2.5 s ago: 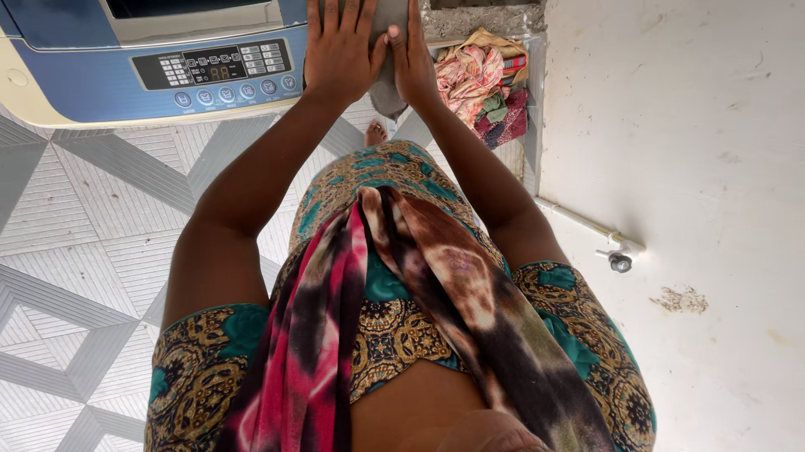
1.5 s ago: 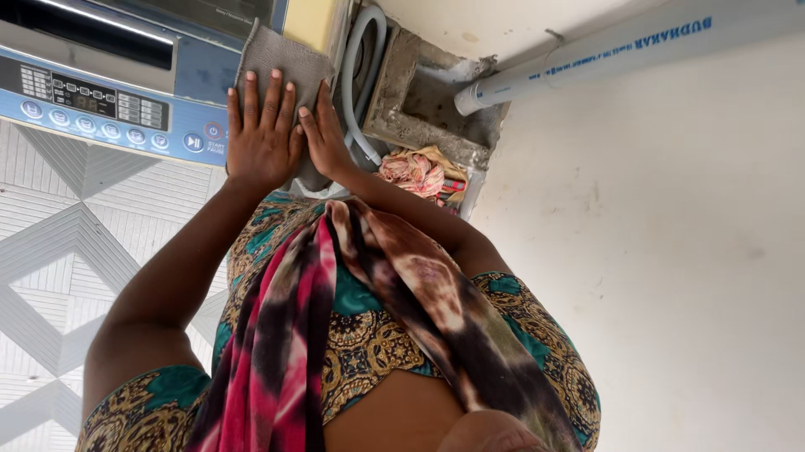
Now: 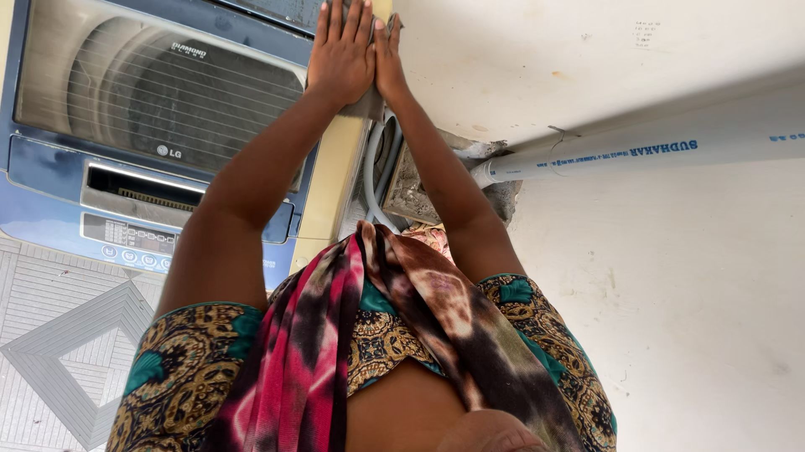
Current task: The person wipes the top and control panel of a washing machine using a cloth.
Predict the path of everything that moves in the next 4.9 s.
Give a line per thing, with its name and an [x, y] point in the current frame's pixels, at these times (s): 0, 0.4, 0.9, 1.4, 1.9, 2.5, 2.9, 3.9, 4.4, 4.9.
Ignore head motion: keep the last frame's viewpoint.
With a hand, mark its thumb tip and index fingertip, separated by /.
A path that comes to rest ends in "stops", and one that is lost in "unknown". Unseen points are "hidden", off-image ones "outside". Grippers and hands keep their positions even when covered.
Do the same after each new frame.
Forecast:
grey cloth: [365, 60] [329, 132] [320, 165] [360, 56] [382, 42] [320, 176] [326, 168] [399, 9] [375, 32] [328, 131]
left hand: [372, 44]/[365, 1] [340, 151]/[330, 111] [338, 194]/[318, 152] [378, 74]/[366, 29] [393, 46]/[384, 1] [341, 204]/[321, 164] [344, 195]/[325, 157] [413, 20]/outside [386, 56]/[375, 9] [347, 167]/[318, 122]
right hand: [382, 27]/[397, 13] [344, 131]/[368, 110] [331, 165]/[355, 139] [376, 48]/[394, 37] [394, 22]/[407, 15] [333, 175]/[348, 151] [336, 169]/[353, 144] outside [380, 22]/[399, 0] [331, 129]/[339, 102]

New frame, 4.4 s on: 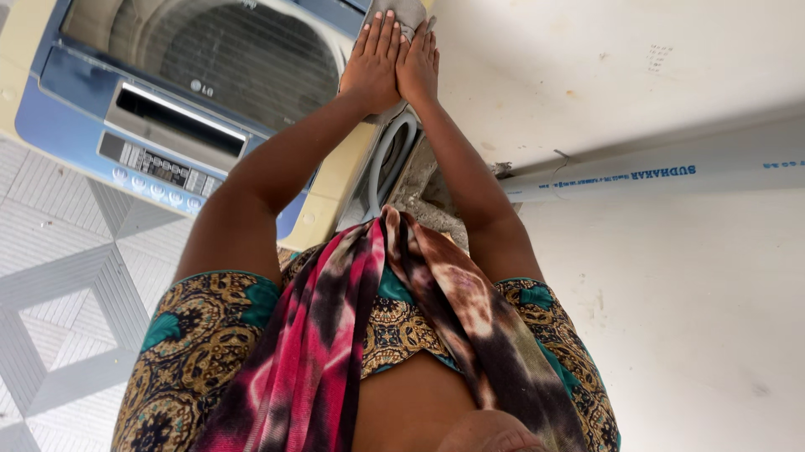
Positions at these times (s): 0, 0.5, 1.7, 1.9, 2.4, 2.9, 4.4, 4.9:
grey cloth: [396, 48] [331, 138] [193, 172] [186, 175] [279, 207] [379, 167] [395, 137] [376, 193]
left hand: [402, 75]/[400, 27] [343, 178]/[322, 129] [223, 213]/[172, 160] [216, 213]/[164, 161] [295, 252]/[265, 194] [396, 211]/[378, 153] [417, 178]/[400, 120] [389, 234]/[372, 177]
right hand: [403, 39]/[426, 21] [334, 137]/[348, 111] [187, 169]/[187, 136] [178, 168]/[178, 139] [275, 212]/[287, 183] [387, 160]/[398, 135] [404, 130]/[419, 104] [379, 185]/[397, 159]

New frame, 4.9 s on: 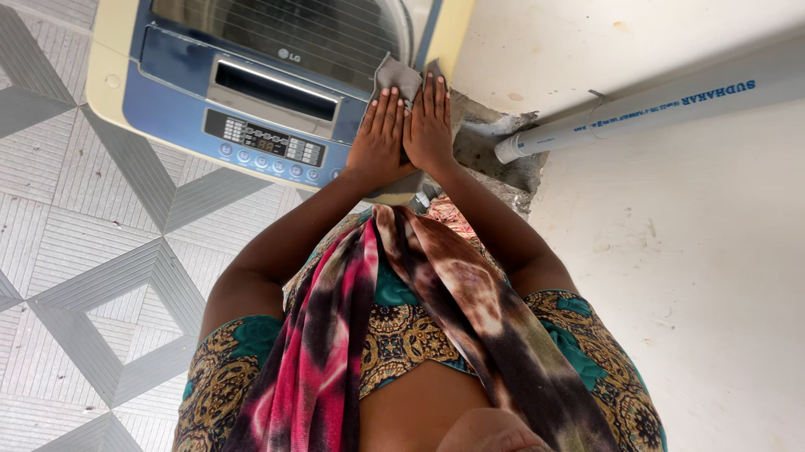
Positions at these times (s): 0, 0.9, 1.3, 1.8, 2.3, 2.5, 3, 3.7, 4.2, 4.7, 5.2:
grey cloth: [405, 119] [260, 97] [220, 85] [200, 84] [192, 63] [195, 56] [238, 102] [283, 93] outside outside outside
left hand: [422, 158]/[399, 100] [285, 139]/[246, 80] [247, 122]/[201, 66] [234, 119]/[181, 62] [221, 100]/[174, 33] [223, 95]/[186, 25] [240, 136]/[213, 75] [275, 104]/[266, 70] outside outside outside
right hand: [407, 112]/[422, 83] [261, 92]/[270, 63] [220, 75]/[224, 44] [199, 75]/[199, 43] [181, 66]/[187, 22] [175, 60]/[189, 13] [202, 107]/[218, 66] [268, 84]/[280, 51] outside outside outside

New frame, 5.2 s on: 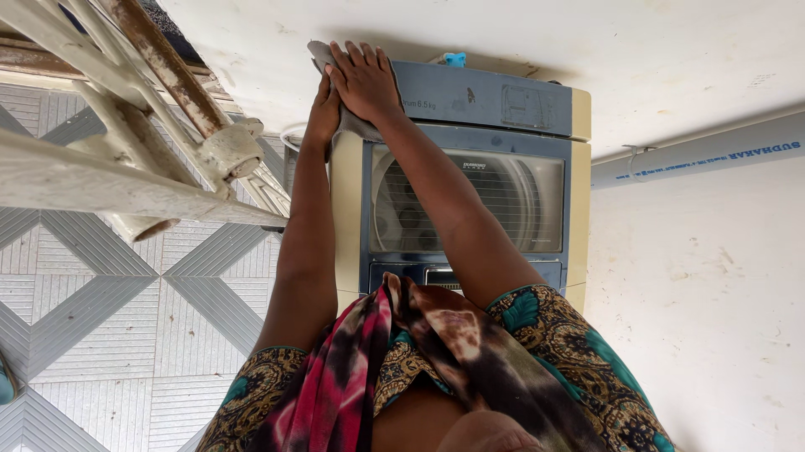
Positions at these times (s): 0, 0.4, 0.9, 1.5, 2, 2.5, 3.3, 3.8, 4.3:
grey cloth: [351, 85] [355, 93] [373, 210] [393, 304] [410, 279] [405, 149] [374, 68] [371, 77] [388, 133]
left hand: [336, 79]/[329, 65] [340, 100]/[336, 86] [353, 218]/[350, 200] [375, 317]/[370, 292] [396, 292]/[381, 265] [401, 151]/[383, 131] [369, 51]/[351, 32] [364, 66]/[345, 64] [375, 144]/[363, 136]
right hand: [332, 71]/[335, 42] [331, 96]/[332, 69] [345, 213]/[356, 200] [372, 328]/[374, 300] [395, 293]/[394, 265] [395, 150]/[396, 121] [372, 41]/[381, 38] [364, 54]/[373, 30] [372, 138]/[376, 110]

